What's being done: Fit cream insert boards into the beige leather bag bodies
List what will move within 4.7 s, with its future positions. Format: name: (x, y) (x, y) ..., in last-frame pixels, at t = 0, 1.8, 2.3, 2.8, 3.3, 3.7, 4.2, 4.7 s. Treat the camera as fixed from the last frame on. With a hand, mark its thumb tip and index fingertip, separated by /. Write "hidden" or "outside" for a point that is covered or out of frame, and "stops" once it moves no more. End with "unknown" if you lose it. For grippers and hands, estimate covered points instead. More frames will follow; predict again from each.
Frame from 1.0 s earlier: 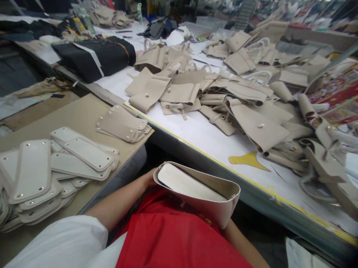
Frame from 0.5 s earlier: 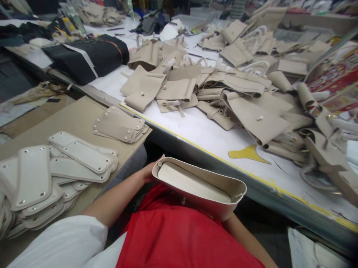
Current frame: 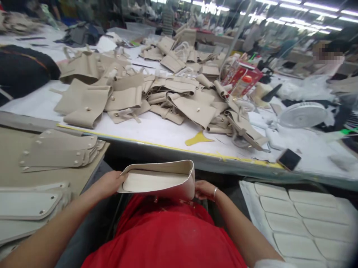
beige leather bag body: (162, 183) (153, 190) (158, 189) (164, 187) stops
cream insert board: (156, 182) (154, 185) (159, 184) (163, 183) stops

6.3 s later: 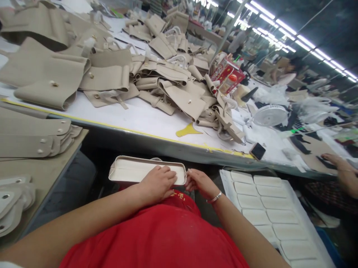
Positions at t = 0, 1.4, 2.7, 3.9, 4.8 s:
beige leather bag body: (147, 173) (154, 173) (157, 180) (151, 175) (153, 176)
cream insert board: (145, 172) (154, 170) (158, 177) (151, 173) (154, 174)
left hand: (174, 193)/(176, 182) (121, 161)/(121, 154) (167, 166)/(170, 167) (125, 164)/(140, 162) (158, 186)/(160, 180)
right hand: (187, 168)/(186, 178) (178, 171)/(184, 178) (179, 169)/(180, 171) (137, 161)/(145, 158) (178, 185)/(177, 178)

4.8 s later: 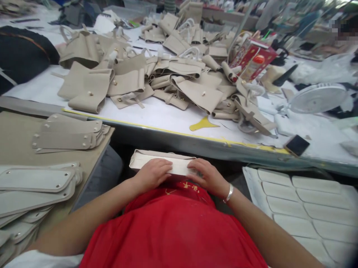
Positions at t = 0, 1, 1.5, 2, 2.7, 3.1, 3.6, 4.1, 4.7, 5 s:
beige leather bag body: (165, 165) (165, 163) (163, 165) (162, 164) (161, 160) (160, 159) (160, 160) (163, 164) stops
cream insert board: (166, 164) (165, 162) (163, 163) (162, 162) (161, 158) (161, 157) (161, 158) (163, 161) (166, 164) (164, 164)
left hand: (169, 174)/(172, 170) (172, 172)/(171, 169) (170, 171)/(169, 173) (170, 170)/(169, 172) (169, 166)/(168, 167) (154, 162)/(154, 165) (144, 161)/(145, 163) (134, 165)/(139, 167) (159, 176)/(165, 153) (182, 178)/(184, 156)
right hand: (188, 174)/(188, 169) (188, 174)/(187, 172) (184, 178)/(189, 184) (182, 172)/(180, 187) (172, 168)/(170, 177) (164, 164)/(160, 175) (153, 164)/(147, 175) (135, 165)/(134, 175) (193, 148)/(189, 156) (198, 122)/(206, 119)

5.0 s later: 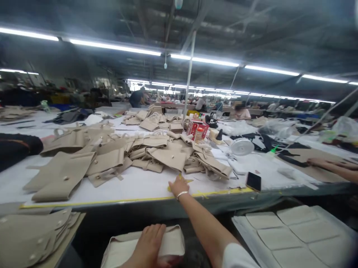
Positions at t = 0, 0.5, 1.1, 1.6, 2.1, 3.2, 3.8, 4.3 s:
beige leather bag body: (143, 249) (144, 251) (143, 253) (145, 257) (146, 257) (144, 260) (142, 253) (143, 255)
yellow plastic scraper tool: (180, 179) (183, 186) (185, 188) (184, 235) (188, 242) (167, 233) (187, 212) (192, 255)
left hand: (166, 263)/(165, 227) (171, 260)/(165, 228) (178, 258)/(170, 227) (177, 209)/(176, 222) (175, 219)/(173, 228) (152, 230)/(151, 236) outside/(170, 226) (176, 258)/(176, 223)
right hand: (171, 184)/(177, 179) (186, 195)/(184, 186) (187, 199)/(186, 198) (185, 230)/(191, 234) (176, 224)/(182, 226) (151, 227)/(156, 227) (181, 215)/(191, 218) (190, 257)/(189, 255)

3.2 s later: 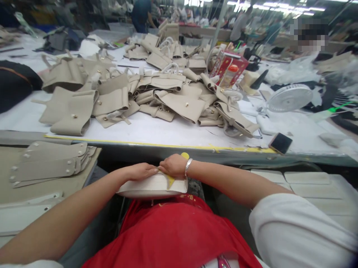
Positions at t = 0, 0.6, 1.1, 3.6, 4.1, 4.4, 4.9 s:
beige leather bag body: (153, 189) (151, 185) (152, 186) (154, 188) (152, 181) (153, 181) (155, 179)
yellow plastic scraper tool: (175, 173) (196, 161) (195, 191) (158, 162) (140, 169) stops
left hand: (160, 170)/(159, 174) (180, 200)/(177, 170) (181, 192)/(184, 169) (106, 171)/(124, 166) (106, 171)/(128, 169) (108, 171)/(129, 172) (114, 171)/(125, 175)
right hand: (159, 168)/(164, 168) (191, 163)/(201, 167) (195, 196)/(194, 193) (154, 165)/(152, 162) (116, 163)/(129, 162) (111, 167)/(125, 165) (116, 167)/(128, 167)

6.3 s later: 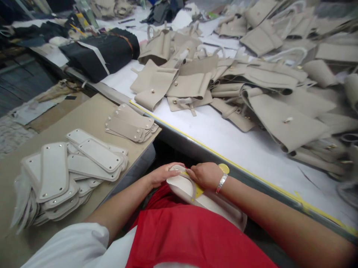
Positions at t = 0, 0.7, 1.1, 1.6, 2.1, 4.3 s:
beige leather bag body: (206, 201) (197, 203) (189, 197) (206, 199) (202, 203) (203, 207)
cream insert board: (206, 200) (196, 195) (184, 186) (205, 195) (202, 200) (204, 202)
yellow plastic scraper tool: (200, 183) (226, 218) (207, 212) (190, 203) (162, 203) hidden
left hand: (181, 171)/(185, 166) (175, 173)/(181, 168) (172, 169)/(176, 167) (170, 159)/(183, 166) (159, 157)/(179, 166) (174, 171)/(179, 166)
right hand: (187, 171)/(195, 175) (224, 203)/(226, 214) (209, 210)/(205, 204) (193, 203)/(193, 199) (163, 199)/(168, 206) unknown

